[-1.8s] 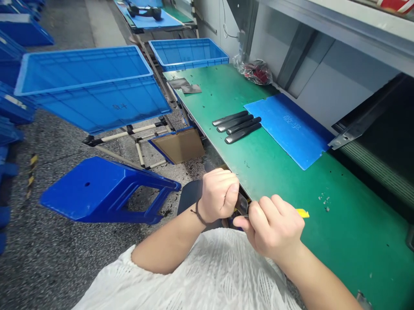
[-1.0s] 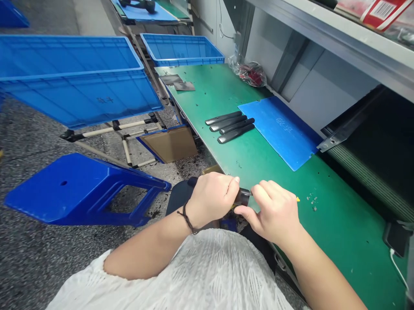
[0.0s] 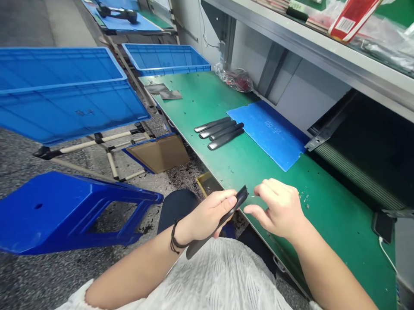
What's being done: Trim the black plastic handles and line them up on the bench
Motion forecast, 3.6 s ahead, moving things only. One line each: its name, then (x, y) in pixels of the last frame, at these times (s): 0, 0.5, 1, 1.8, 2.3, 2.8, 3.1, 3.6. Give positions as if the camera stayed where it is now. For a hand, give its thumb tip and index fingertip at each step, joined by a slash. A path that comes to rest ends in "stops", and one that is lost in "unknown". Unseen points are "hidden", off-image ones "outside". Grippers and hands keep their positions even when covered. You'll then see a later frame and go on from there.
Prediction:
yellow utility knife: (268, 196) (285, 191) (266, 194) (393, 187) (371, 187) (336, 188) (305, 189) (266, 215)
black plastic handle: (219, 221) (218, 224) (234, 202) (233, 156) (231, 138) (230, 142) stops
black plastic handle: hidden hidden hidden hidden hidden hidden (258, 215) (215, 202)
left hand: (239, 195)/(233, 213) (238, 193)/(233, 214) (245, 198)/(240, 204) (234, 158)/(230, 151) (236, 144)/(236, 142) (259, 189)/(264, 174) (258, 191)/(275, 203) (214, 179)/(228, 197)
right hand: (244, 205)/(257, 201) (236, 201)/(259, 204) (253, 191)/(252, 193) (370, 159)/(376, 162) unknown

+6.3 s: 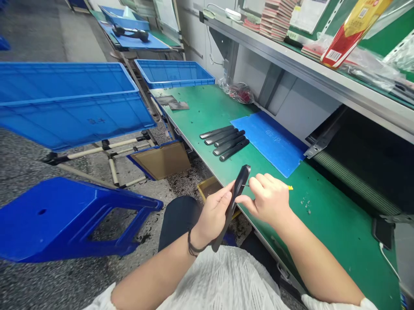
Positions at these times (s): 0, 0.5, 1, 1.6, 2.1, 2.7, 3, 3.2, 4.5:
yellow utility knife: (275, 187) (262, 199) (265, 203) (256, 213) (254, 218) (232, 218) (241, 227) (241, 232) (279, 212)
black plastic handle: (224, 195) (230, 194) (231, 196) (226, 193) (208, 187) (199, 185) (218, 199) (214, 210) (235, 218)
right hand: (235, 196)/(255, 195) (223, 213)/(242, 209) (225, 216)/(243, 213) (212, 244)/(235, 228) (216, 231)/(231, 222) (218, 225)/(221, 207) (226, 222)/(228, 226) (227, 233)/(230, 232) (233, 221)/(248, 221)

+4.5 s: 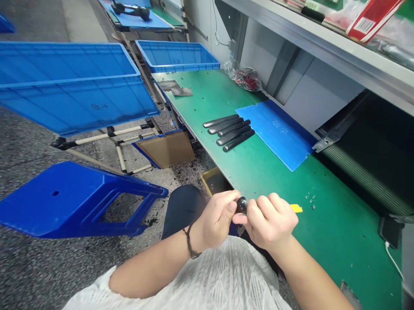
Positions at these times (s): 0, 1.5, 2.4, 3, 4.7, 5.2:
yellow utility knife: (285, 208) (270, 213) (258, 225) (243, 210) (406, 179) (412, 184)
black plastic handle: (237, 211) (230, 218) (220, 193) (203, 184) (246, 152) (246, 152)
left hand: (236, 200)/(233, 217) (232, 171)/(234, 197) (210, 150)/(217, 169) (183, 151)/(193, 163) unknown
right hand: (234, 213)/(250, 214) (227, 232)/(244, 223) (209, 250)/(232, 242) (234, 215)/(239, 211) (377, 159)/(384, 161) unknown

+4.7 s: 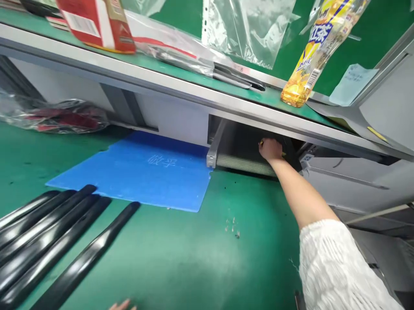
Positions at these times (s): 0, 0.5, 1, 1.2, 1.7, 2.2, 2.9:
yellow utility knife: (278, 151) (278, 161) (278, 183) outside outside hidden hidden
black plastic handle: hidden hidden (251, 187) outside hidden hidden hidden

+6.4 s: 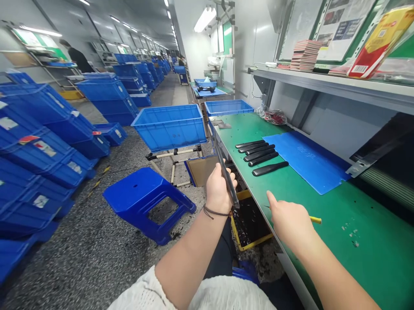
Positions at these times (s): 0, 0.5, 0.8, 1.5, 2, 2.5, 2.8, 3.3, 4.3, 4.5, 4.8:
yellow utility knife: (301, 215) (269, 215) (260, 220) (287, 214) (300, 219) (285, 212) (286, 212) (290, 213) (286, 211) (297, 210) (305, 208)
black plastic handle: (224, 168) (251, 189) (233, 205) (235, 210) (247, 217) (243, 226) (250, 229) (249, 226) (243, 231) (247, 237) (249, 237)
left hand: (221, 163)/(226, 162) (235, 171)/(234, 169) (239, 208)/(240, 218) (244, 210)/(242, 221) (243, 198)/(248, 221) (245, 206)/(245, 226) (250, 222)/(245, 234) (248, 225)/(244, 232) (247, 209)/(249, 225) (253, 214)/(251, 234) (254, 210)/(258, 230)
right hand: (275, 215)/(268, 201) (254, 209)/(258, 215) (251, 223)/(251, 222) (240, 237)/(262, 233) (250, 219)/(268, 226) (258, 221)/(269, 213) (253, 229)/(266, 224) (252, 231)/(270, 231) (259, 220)/(269, 217) (253, 223)/(270, 220) (258, 223)/(276, 223)

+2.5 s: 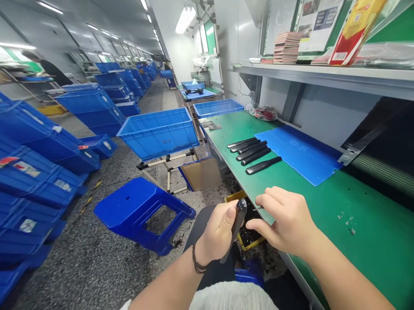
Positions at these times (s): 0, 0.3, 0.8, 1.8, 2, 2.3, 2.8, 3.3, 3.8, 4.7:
yellow utility knife: (275, 208) (277, 208) (279, 209) (276, 207) (287, 205) (294, 202) (282, 209) (273, 213) (269, 218) (287, 215)
black plastic handle: (234, 228) (240, 230) (239, 227) (234, 234) (237, 239) (240, 239) (236, 227) (228, 215) (219, 198) (203, 193)
left hand: (234, 207)/(237, 227) (238, 223)/(237, 235) (236, 227)/(236, 234) (236, 210)/(241, 225) (242, 215)/(243, 235) (243, 210)/(250, 231) (231, 186)/(236, 212) (222, 169)/(227, 197) (205, 156)/(213, 176) (182, 170)/(190, 180)
right hand: (247, 221)/(260, 211) (241, 231)/(257, 223) (240, 233)/(262, 230) (248, 220)/(260, 216) (242, 224)/(261, 218) (246, 224)/(267, 221) (233, 233)/(249, 221) (227, 237)/(245, 231) (216, 255)/(242, 238) (266, 212)/(247, 191)

